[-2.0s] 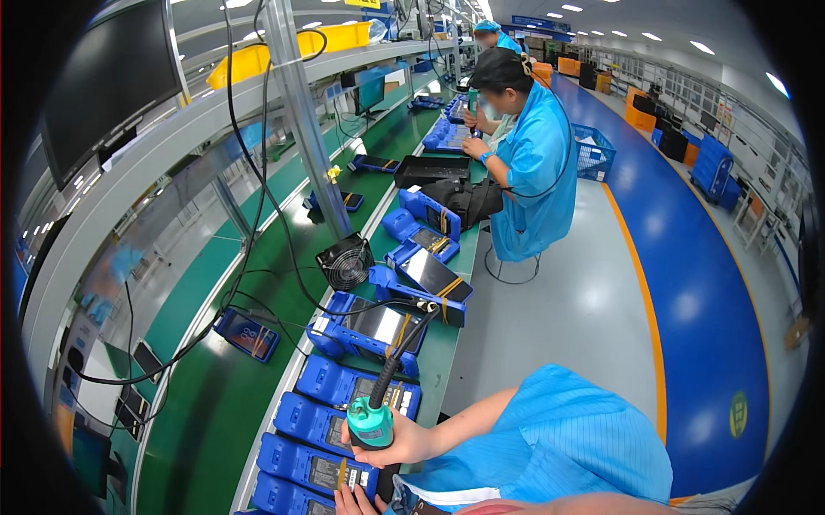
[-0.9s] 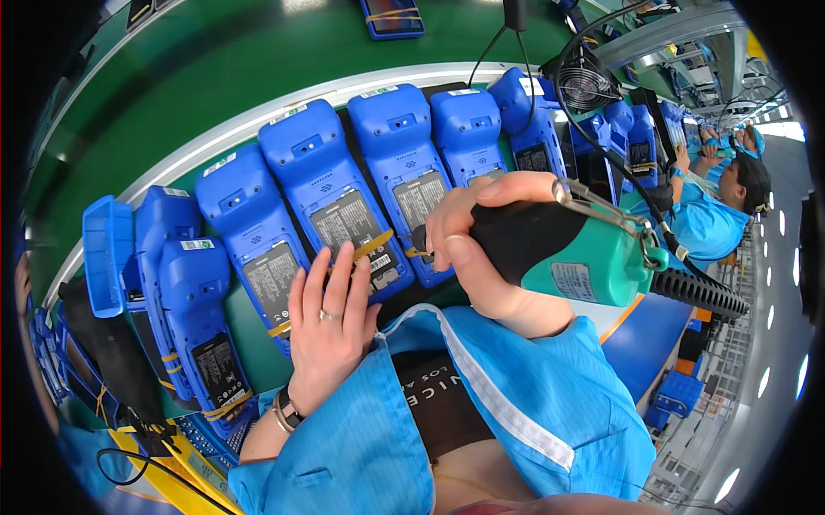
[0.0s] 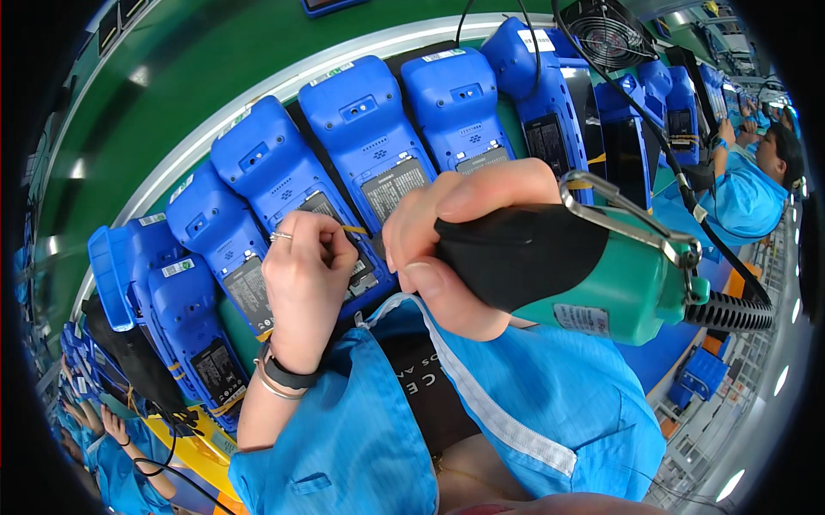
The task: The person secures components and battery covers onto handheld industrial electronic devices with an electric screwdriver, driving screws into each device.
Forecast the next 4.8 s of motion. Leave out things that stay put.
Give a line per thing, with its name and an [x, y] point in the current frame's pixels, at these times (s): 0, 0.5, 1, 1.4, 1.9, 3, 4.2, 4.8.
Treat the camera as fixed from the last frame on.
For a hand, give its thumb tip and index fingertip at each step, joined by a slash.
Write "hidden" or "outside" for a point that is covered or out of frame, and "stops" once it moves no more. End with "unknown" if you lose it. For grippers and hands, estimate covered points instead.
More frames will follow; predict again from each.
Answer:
green and black electric screwdriver: [561, 268] [516, 283] [426, 314] [513, 278] [524, 400] [427, 322] [374, 334] [367, 245]
left hand: [329, 239]/[329, 237] [334, 237]/[332, 236] [342, 246]/[334, 234] [343, 233]/[339, 231] [288, 310]/[287, 303] [292, 267]/[287, 264] [293, 255]/[291, 250] [322, 237]/[323, 232]
right hand: [397, 261]/[431, 188] [368, 270]/[372, 206] [292, 340]/[286, 241] [364, 280]/[356, 236] [390, 365]/[399, 318] [318, 313]/[272, 264] [249, 306]/[214, 266] [292, 253]/[295, 229]

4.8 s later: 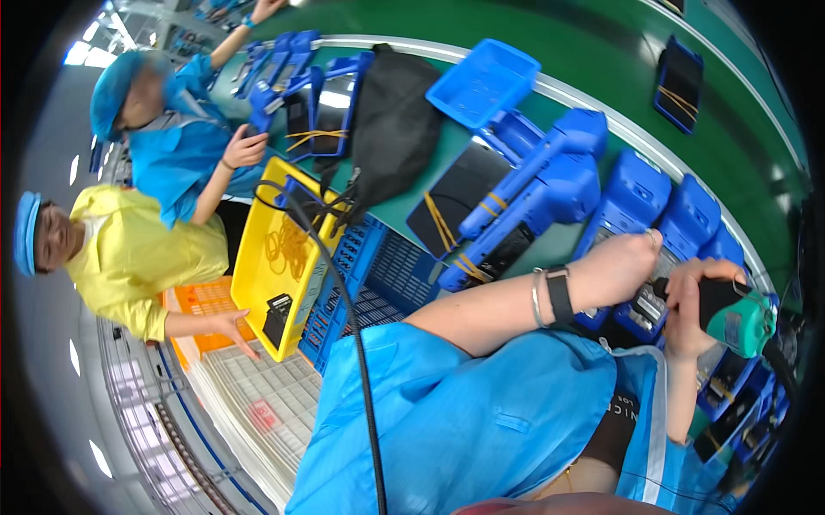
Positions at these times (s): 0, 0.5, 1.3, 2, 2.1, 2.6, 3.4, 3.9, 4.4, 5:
green and black electric screwdriver: [728, 313] [739, 328] [706, 386] [657, 376] [650, 375] [707, 376] [719, 417] [711, 409] [701, 409] [712, 402]
blue handheld terminal with rubber band: [619, 219] [619, 219] [619, 219] [619, 219] [619, 219] [619, 219] [619, 219] [619, 219] [619, 219] [600, 229]
left hand: [640, 270]/[643, 268] [622, 251]/[628, 248] [569, 338]/[600, 328] [566, 343]/[580, 332] [561, 345]/[577, 332] [568, 338]/[592, 325] [569, 321]/[588, 316] [568, 322]/[587, 317] [571, 323]/[590, 318] [540, 305]/[554, 277]
right hand: [688, 274]/[708, 273] [698, 278]/[719, 262] [656, 335]/[702, 319] [613, 313]/[646, 300] [611, 302]/[645, 296] [652, 325]/[688, 309] [689, 367]/[728, 362] [678, 351]/[713, 348] [673, 346]/[701, 342] [655, 380]/[711, 362]

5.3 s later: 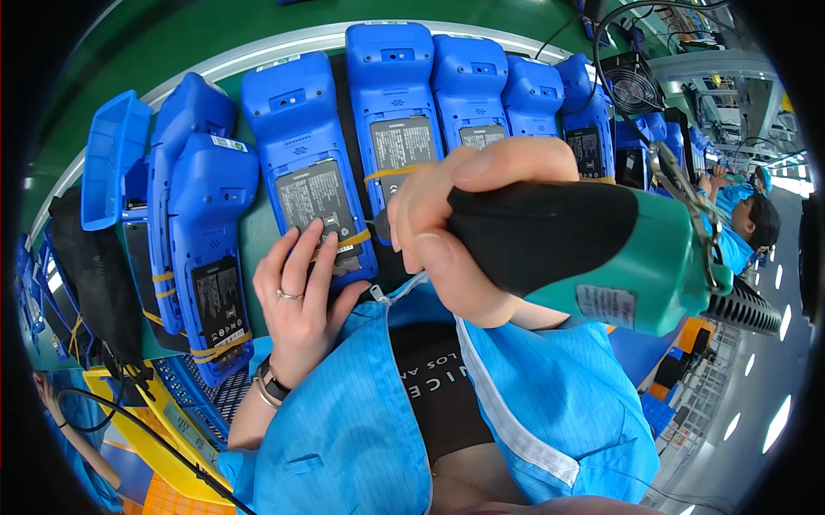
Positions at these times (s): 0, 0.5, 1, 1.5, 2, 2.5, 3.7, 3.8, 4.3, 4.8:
green and black electric screwdriver: [574, 251] [541, 210] [556, 280] [498, 327] [417, 255] [416, 263] [640, 228] [637, 220] [653, 219] [655, 212]
blue handheld terminal with rubber band: [307, 171] [305, 171] [306, 171] [307, 178] [311, 174] hidden [308, 173] [310, 174] [270, 160] outside
left hand: [353, 283]/[331, 239] [358, 284]/[331, 240] [358, 286]/[333, 247] [329, 295]/[284, 248] [332, 298]/[290, 248] unknown
right hand: [393, 184]/[462, 97] [376, 203]/[425, 123] [428, 313]/[494, 231] [363, 357]/[420, 267] [296, 263]/[258, 197] [278, 261]/[254, 206] [598, 227]/[618, 186] [590, 220]/[617, 179] [614, 216]/[636, 178] [622, 205]/[637, 172]

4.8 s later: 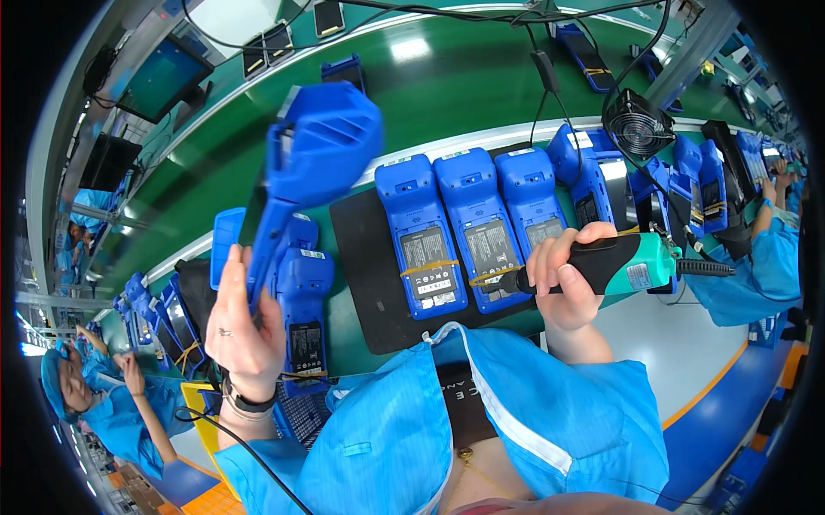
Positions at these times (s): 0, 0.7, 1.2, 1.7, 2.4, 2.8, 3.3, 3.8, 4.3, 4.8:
green and black electric screwdriver: [608, 267] [609, 250] [603, 238] [609, 245] [649, 293] [639, 328] [634, 330] [636, 318] [648, 272] [636, 238]
blue handheld terminal with rubber band: [294, 180] [231, 162] [268, 135] [264, 123] stops
blue handheld terminal with rubber band: [420, 237] [420, 237] [420, 237] [420, 237] [420, 237] [420, 237] [420, 237] [419, 238] [366, 130] [344, 111]
blue handheld terminal with rubber band: [343, 72] [343, 72] [343, 72] [342, 80] [303, 137] [363, 288] [362, 280] stops
left hand: [252, 286]/[232, 260] [212, 206]/[211, 187] [257, 145]/[262, 146] [363, 97]/[319, 83] [266, 159]/[306, 146] [360, 311]/[359, 278] [378, 327]/[337, 283] [401, 214]/[389, 131] [343, 108]/[335, 53] [325, 84]/[313, 63]
right hand: [564, 270]/[585, 234] [564, 257]/[584, 221] [555, 244]/[578, 213] [549, 255]/[575, 223] [596, 302]/[618, 267] [592, 341]/[614, 297] [580, 342]/[603, 297] [586, 332]/[608, 287] [602, 280]/[621, 247] [591, 246]/[610, 220]

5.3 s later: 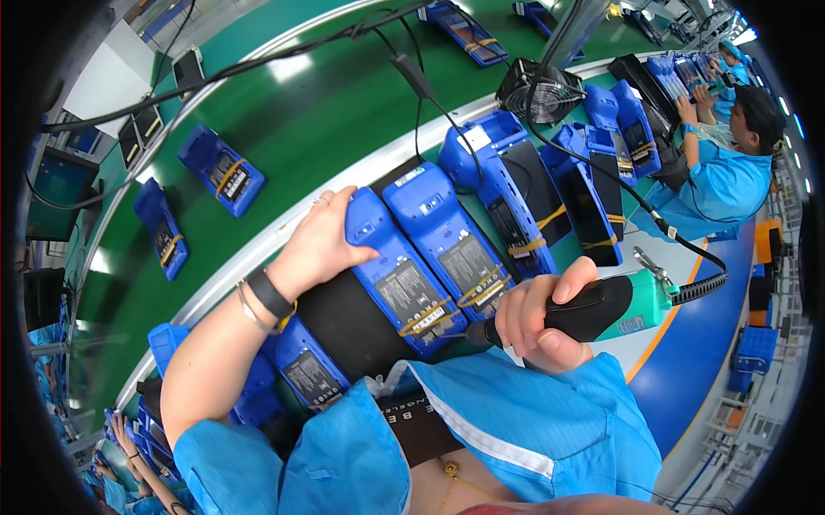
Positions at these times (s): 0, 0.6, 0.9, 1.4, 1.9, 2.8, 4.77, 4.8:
green and black electric screwdriver: [603, 309] [602, 273] [587, 258] [622, 285] [652, 319] [562, 293] [543, 325] [544, 327]
blue handheld terminal with rubber band: [400, 274] [291, 161] [284, 128] [296, 139] stops
blue handheld terminal with rubber band: [451, 242] [451, 242] [451, 242] [451, 242] [433, 248] [402, 247] [410, 246] [410, 246]
left hand: [371, 255]/[352, 186] [258, 142]/[245, 84] [259, 107]/[251, 68] [393, 184]/[381, 135] [393, 226]/[380, 154] [374, 221]/[355, 166] [378, 219]/[359, 160] [378, 219]/[359, 159]
right hand: [546, 336]/[565, 281] [552, 310]/[572, 261] [535, 283]/[552, 241] [568, 313]/[589, 264] [599, 343]/[631, 296] [476, 321]/[515, 261] [471, 359]/[497, 311] [470, 362]/[498, 316]

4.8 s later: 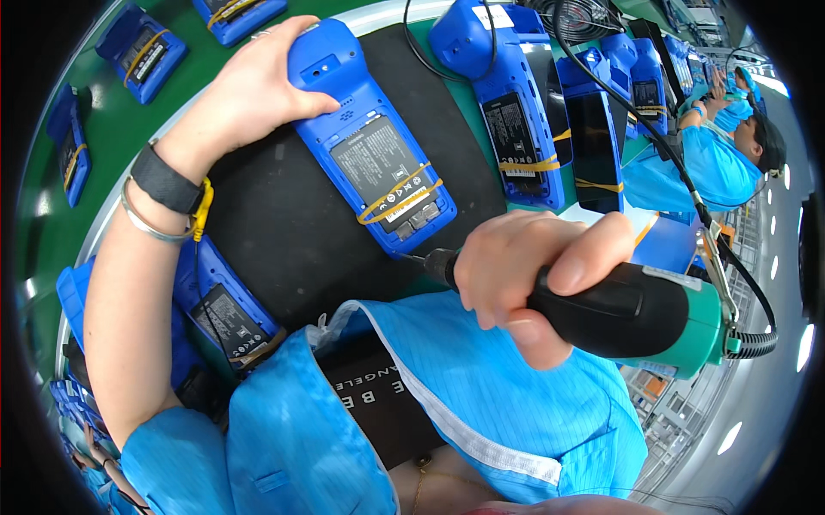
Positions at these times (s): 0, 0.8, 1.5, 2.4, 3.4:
green and black electric screwdriver: [621, 312] [551, 348] [649, 280] [637, 185] [614, 210]
left hand: [327, 100]/[315, 22] [313, 101]/[306, 24] [321, 105]/[314, 27] [311, 114]/[303, 29] [318, 111]/[312, 30]
right hand: [477, 341]/[555, 283] [415, 338]/[441, 322] [540, 300]/[616, 226] [511, 163]/[573, 106] [480, 173]/[523, 131]

